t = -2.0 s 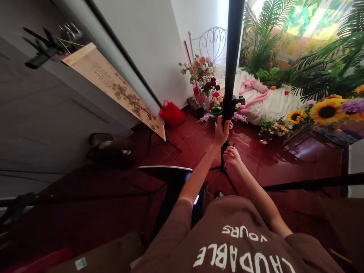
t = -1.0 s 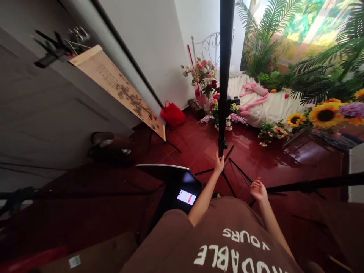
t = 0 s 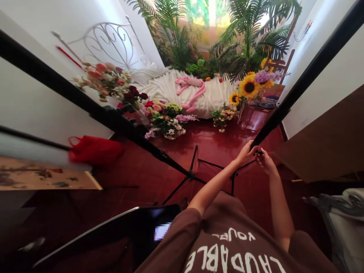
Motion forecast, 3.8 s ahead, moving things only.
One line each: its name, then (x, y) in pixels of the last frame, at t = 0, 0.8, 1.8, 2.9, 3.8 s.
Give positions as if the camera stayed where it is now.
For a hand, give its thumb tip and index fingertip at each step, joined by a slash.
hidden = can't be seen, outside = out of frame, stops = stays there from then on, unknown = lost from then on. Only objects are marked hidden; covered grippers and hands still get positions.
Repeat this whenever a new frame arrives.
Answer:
black telescopic light stand: (272, 124) (272, 123) (273, 124) (270, 126) (248, 150)
left hand: (258, 146)/(258, 145) (258, 146)/(257, 146) (261, 150)/(255, 140) (260, 148)/(257, 146) (219, 166)/(218, 164)
right hand: (261, 147)/(259, 156) (259, 152)/(258, 151) (254, 132)/(262, 125) (264, 151)/(264, 148) (254, 161)/(255, 162)

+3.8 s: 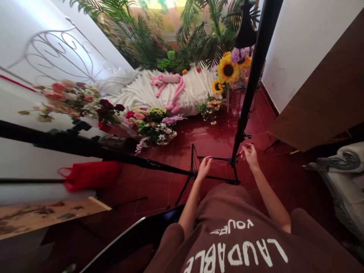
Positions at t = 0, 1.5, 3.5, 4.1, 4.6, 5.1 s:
black telescopic light stand: (117, 156) (103, 150) (106, 154) (108, 156) (105, 154) (105, 154)
left hand: (212, 158)/(211, 157) (122, 165)/(141, 159) (117, 166)/(144, 158) (121, 164)/(143, 156) (176, 168)/(176, 167) (218, 137)/(223, 136)
right hand: (243, 145)/(245, 146) (144, 169)/(152, 170) (153, 162)/(155, 163) (157, 169)/(156, 167) (202, 166)/(200, 163) (246, 141)/(243, 144)

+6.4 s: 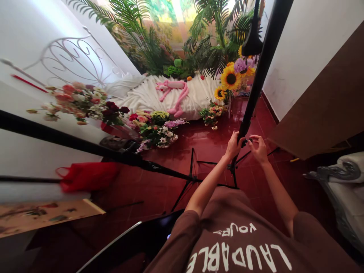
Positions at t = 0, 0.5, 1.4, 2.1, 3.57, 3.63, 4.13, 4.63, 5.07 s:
black telescopic light stand: (117, 155) (117, 155) (117, 155) (117, 155) (112, 150) (111, 151) (114, 151) (106, 151) (98, 146)
black telescopic light stand: (249, 114) (250, 110) (248, 117) (230, 143) stops
left hand: (244, 138)/(243, 134) (250, 118)/(250, 112) (248, 136)/(245, 133) (213, 161)/(214, 161) (136, 166)/(145, 162) (136, 166)/(145, 162) (135, 167)/(144, 162) (115, 162)/(125, 157) (90, 157)/(108, 153)
right hand: (249, 141)/(251, 137) (253, 142)/(253, 139) (250, 140)/(250, 138) (243, 157)/(242, 155) unknown

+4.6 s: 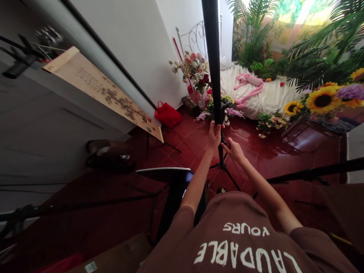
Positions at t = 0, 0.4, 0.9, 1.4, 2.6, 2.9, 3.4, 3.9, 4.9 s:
black telescopic light stand: (318, 171) (318, 171) (318, 171) (318, 171) outside outside outside outside (363, 159)
left hand: (219, 125)/(220, 124) (217, 114)/(221, 116) (217, 115)/(223, 116) (221, 147)/(220, 142) (324, 171)/(322, 172) (324, 172)/(321, 172) (324, 173)/(321, 173) (322, 172)/(320, 172) (322, 177)/(320, 171)
right hand: (223, 144)/(226, 146) (227, 140)/(223, 147) (223, 142)/(226, 148) (245, 156)/(245, 156) unknown

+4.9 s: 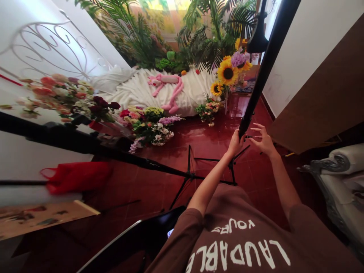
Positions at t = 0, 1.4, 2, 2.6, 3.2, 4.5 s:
black telescopic light stand: (114, 153) (114, 153) (114, 153) (107, 148) (103, 151) (97, 154)
black telescopic light stand: (251, 108) (235, 136) stops
left hand: (245, 135)/(243, 131) (213, 157)/(213, 159) (133, 164)/(143, 158) stops
right hand: (249, 139)/(253, 124) (242, 150)/(242, 149) (222, 159)/(221, 158) (163, 167)/(157, 175) (149, 172)/(147, 165) (128, 170)/(123, 150)

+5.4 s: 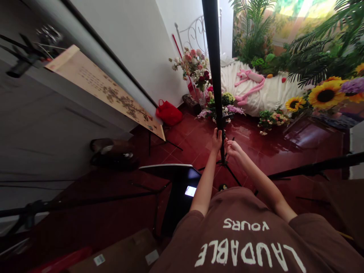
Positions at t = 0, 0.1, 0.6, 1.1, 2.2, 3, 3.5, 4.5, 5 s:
black telescopic light stand: (318, 166) (318, 166) (318, 166) (318, 166) outside outside (359, 149) (346, 159) (346, 159)

